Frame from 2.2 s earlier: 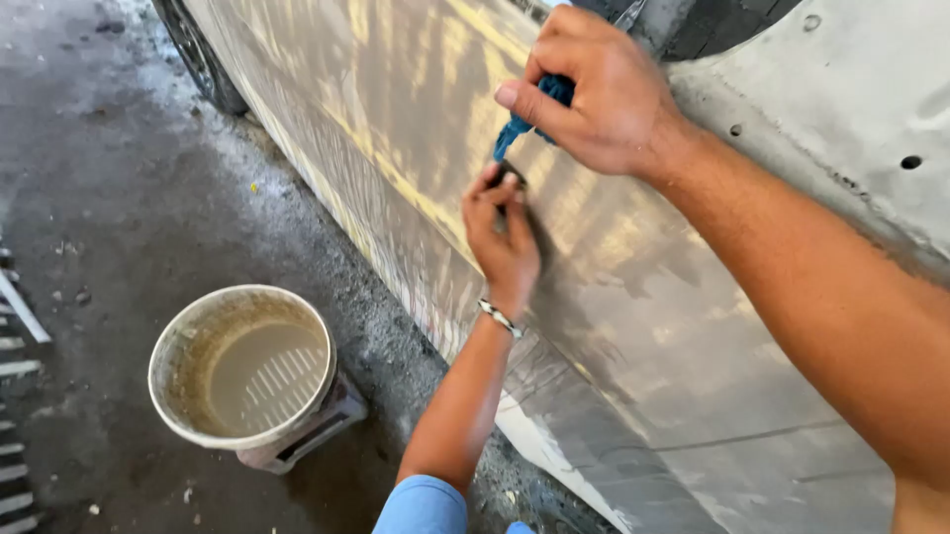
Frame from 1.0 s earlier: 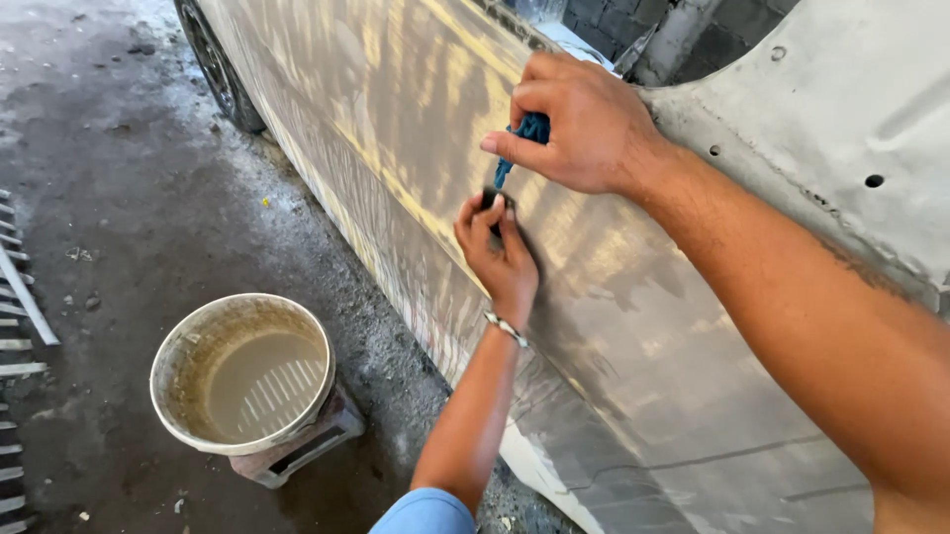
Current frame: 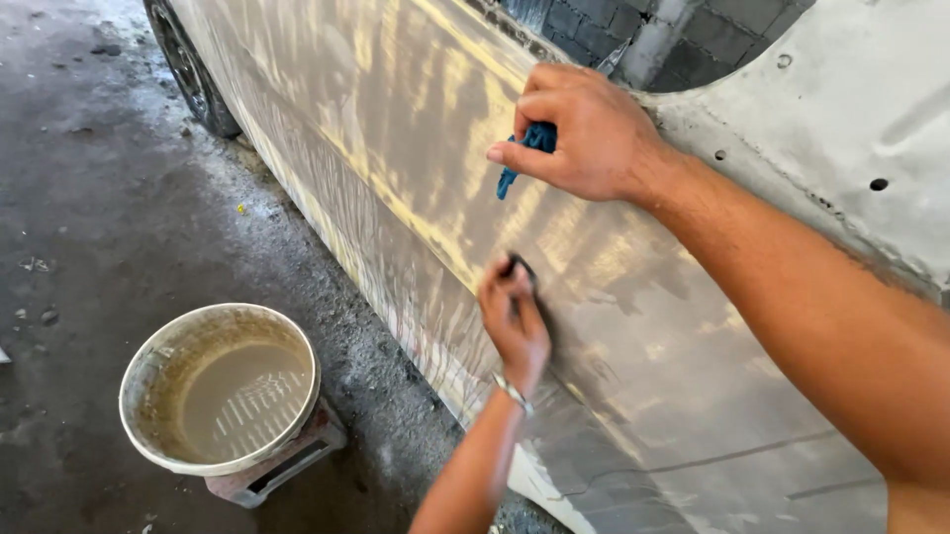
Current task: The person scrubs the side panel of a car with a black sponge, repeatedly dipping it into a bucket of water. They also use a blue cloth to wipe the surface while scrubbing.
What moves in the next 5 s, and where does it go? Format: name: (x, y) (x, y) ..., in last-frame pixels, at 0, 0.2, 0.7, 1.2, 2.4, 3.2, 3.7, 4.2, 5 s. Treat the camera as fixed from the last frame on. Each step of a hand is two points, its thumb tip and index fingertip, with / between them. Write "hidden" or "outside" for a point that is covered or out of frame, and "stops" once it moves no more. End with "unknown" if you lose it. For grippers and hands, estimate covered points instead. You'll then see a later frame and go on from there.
black sanding sponge: (518, 268) (495, 248) (507, 291) (481, 261) (462, 266) (468, 282) (520, 315) (524, 300) (531, 296)
blue cloth: (530, 147) (526, 146) (525, 145) (522, 152) (521, 139) (522, 147) (514, 148) (521, 156) (523, 166)
left hand: (519, 282)/(525, 278) (499, 264)/(504, 266) (507, 299)/(508, 297) (485, 271)/(486, 266) (474, 276)/(470, 267) (478, 298)/(477, 296) (527, 328)/(525, 318) (536, 315)/(536, 316) (543, 311)/(541, 309)
right hand: (496, 161)/(537, 147) (494, 161)/(532, 145) (495, 161)/(533, 145) (493, 165)/(527, 151) (490, 158)/(524, 138) (492, 165)/(527, 145) (488, 164)/(517, 143) (495, 177)/(526, 156) (496, 184)/(531, 161)

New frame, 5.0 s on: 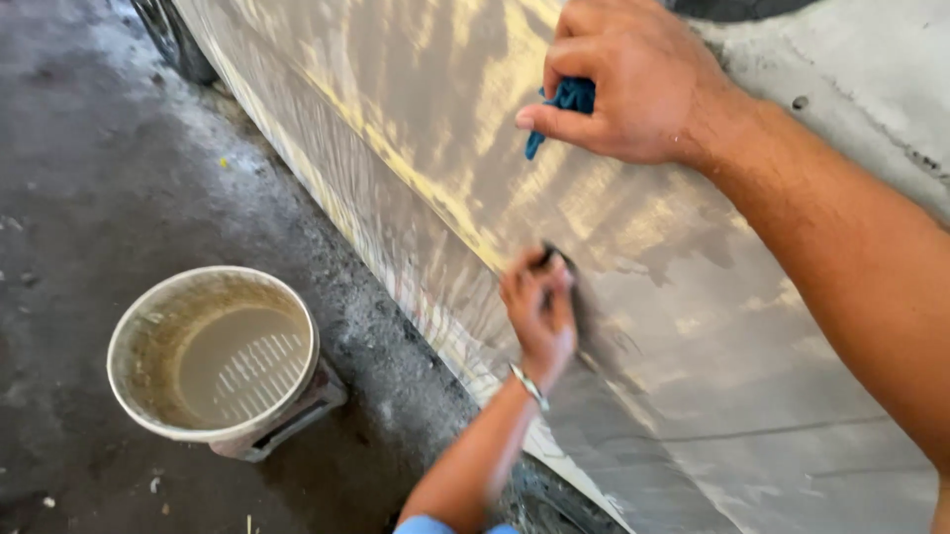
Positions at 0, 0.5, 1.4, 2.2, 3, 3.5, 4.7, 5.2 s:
black sanding sponge: (554, 260) (517, 227) (595, 296) (560, 234) (499, 170) (458, 154) (486, 211) (456, 189)
blue cloth: (563, 104) (549, 107) (555, 118) (550, 117) stops
left hand: (567, 276)/(565, 275) (533, 240)/(531, 230) (611, 311)/(609, 308) (560, 245)/(564, 240) (516, 191)/(518, 184) (468, 161)/(465, 156) (490, 213)/(485, 207) (470, 207)/(470, 201)
right hand: (529, 127)/(572, 99) (518, 129)/(562, 99) (521, 143)/(562, 108) stops

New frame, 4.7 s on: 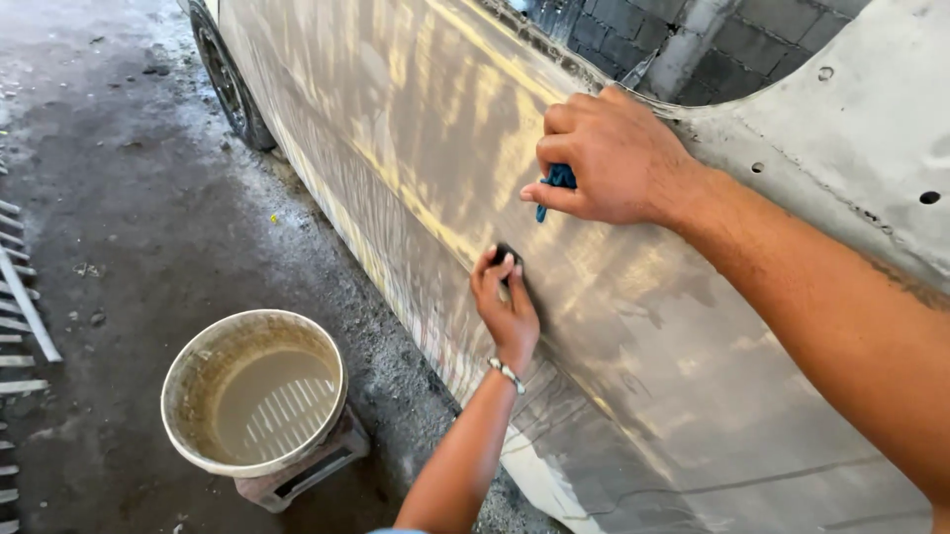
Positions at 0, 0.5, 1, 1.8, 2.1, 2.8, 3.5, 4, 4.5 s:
black sanding sponge: (505, 258) (479, 238) (482, 250) (496, 264) (483, 236) (483, 216) (493, 200) (525, 220) (510, 184)
blue cloth: (557, 182) (553, 182) (554, 185) (552, 186) (551, 186) (553, 185) (560, 184) (565, 165) (568, 164)
left hand: (508, 260)/(504, 254) (491, 255)/(491, 250) (491, 256)/(488, 254) (501, 271)/(498, 268) (493, 244)/(490, 240) (494, 230)/(493, 224) (505, 211)/(503, 205) (529, 221)/(528, 220) (527, 202)/(523, 201)
right hand: (531, 202)/(562, 177) (529, 201)/(561, 175) (528, 205)/(560, 182) (525, 206)/(556, 180) (526, 206)/(558, 183) (528, 205)/(558, 182) (535, 205)/(568, 180) (541, 177)/(576, 161) (544, 176)/(579, 156)

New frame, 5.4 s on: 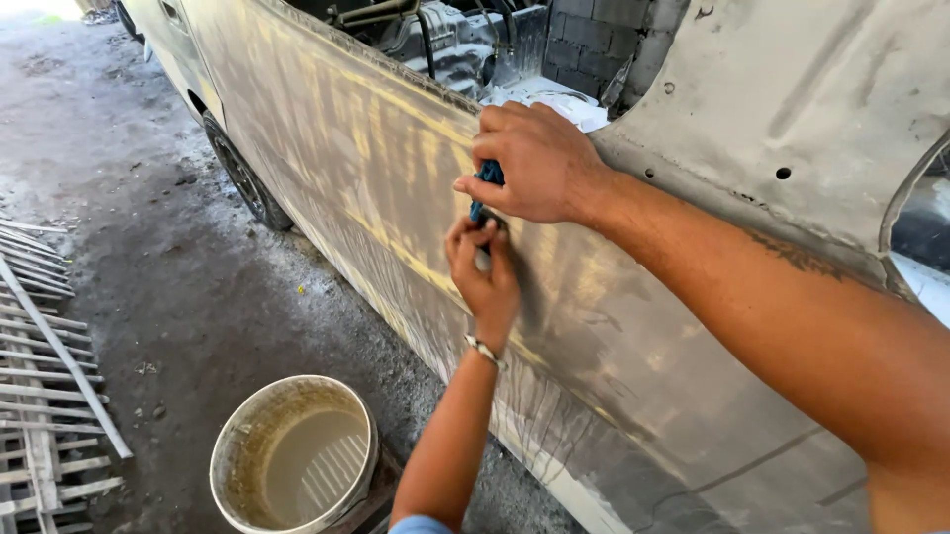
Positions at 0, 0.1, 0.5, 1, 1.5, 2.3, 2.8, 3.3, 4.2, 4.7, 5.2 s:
black sanding sponge: (488, 227) (455, 200) (466, 204) (500, 226) (486, 198) (574, 249) (666, 304) (624, 288) (576, 293) (612, 342) (575, 322)
blue cloth: (487, 179) (485, 178) (486, 177) (492, 171) (490, 158) (572, 192) (687, 278) (663, 270) stops
left hand: (493, 226)/(488, 227) (478, 210)/(473, 207) (487, 205)/(477, 195) (510, 203)/(501, 202) (504, 186)/(499, 185) (595, 239)/(587, 226) (670, 312)/(666, 309) (633, 298)/(631, 293) (589, 303)/(588, 306) (616, 344)/(612, 342) (579, 329)/(579, 328)
right hand: (461, 191)/(496, 175) (459, 187)/(492, 175) (464, 185)/(493, 171) (462, 179)/(503, 164) (463, 162)/(497, 154) (545, 205)/(586, 182) (667, 265)/(682, 242) (662, 234)/(654, 234) (636, 269)/(658, 231) stops

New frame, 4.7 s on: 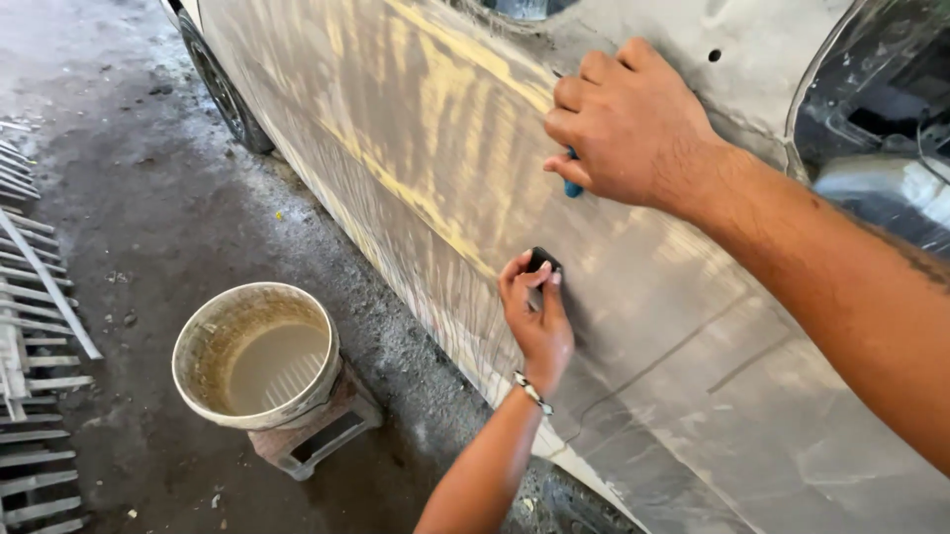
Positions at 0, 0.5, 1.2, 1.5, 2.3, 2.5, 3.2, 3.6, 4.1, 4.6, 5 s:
black sanding sponge: (543, 264) (513, 245) (518, 266) (479, 229) (492, 262) (492, 268) (544, 322) (512, 300) (531, 331) (504, 300) (503, 295)
blue cloth: (573, 181) (576, 183) (576, 180) (572, 183) (571, 184) (570, 180) (555, 191) (539, 195) (520, 199) (502, 204) (520, 206)
left hand: (547, 266)/(544, 264) (517, 253)/(516, 251) (523, 269)/(521, 265) (495, 243)/(492, 241) (500, 269)/(497, 266) (505, 278)/(500, 276) (544, 324)/(538, 321) (521, 306)/(515, 302) (534, 332)/(530, 331) (508, 303)/(507, 304) (505, 298)/(507, 301)
right hand: (559, 171)/(578, 135) (561, 175)/(575, 134) (561, 170)/(581, 133) (558, 170)/(576, 130) (554, 172)/(572, 132) (558, 176)/(578, 136) (553, 223)/(552, 172) (541, 233)/(543, 224) (517, 193)/(527, 194) (510, 211)/(525, 187) (522, 218)/(540, 189)

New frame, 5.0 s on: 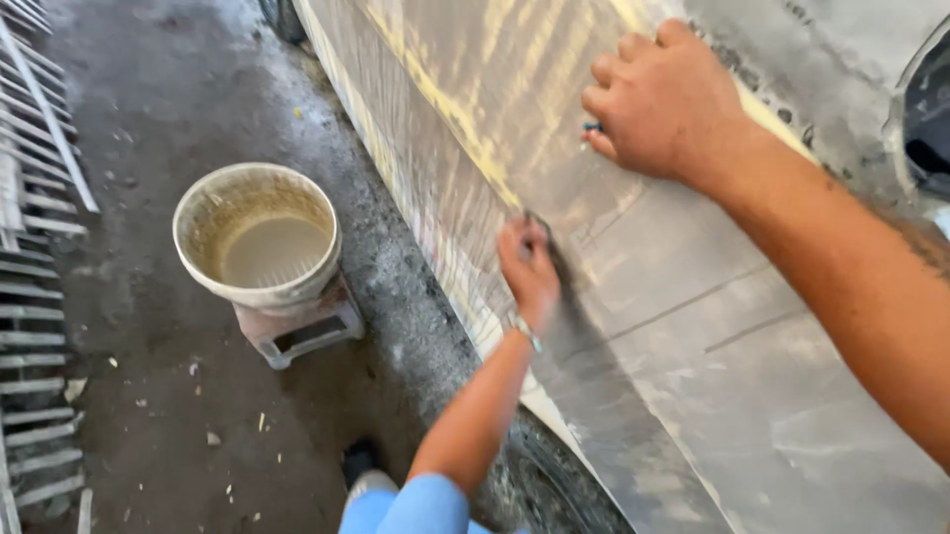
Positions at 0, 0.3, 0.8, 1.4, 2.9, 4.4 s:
black sanding sponge: (534, 230) (558, 270) (349, 255) hidden hidden (551, 242)
blue cloth: (592, 129) (601, 131) (418, 219) (321, 274) (312, 252) outside
left hand: (535, 234)/(537, 237) (563, 281)/(561, 275) (359, 251)/(352, 251) (308, 269)/(307, 278) (297, 252)/(299, 254) (560, 241)/(546, 234)
right hand: (591, 142)/(619, 115) (594, 146)/(618, 116) (402, 232)/(421, 217) (316, 280)/(324, 269) (303, 246)/(307, 240) (558, 7)/outside

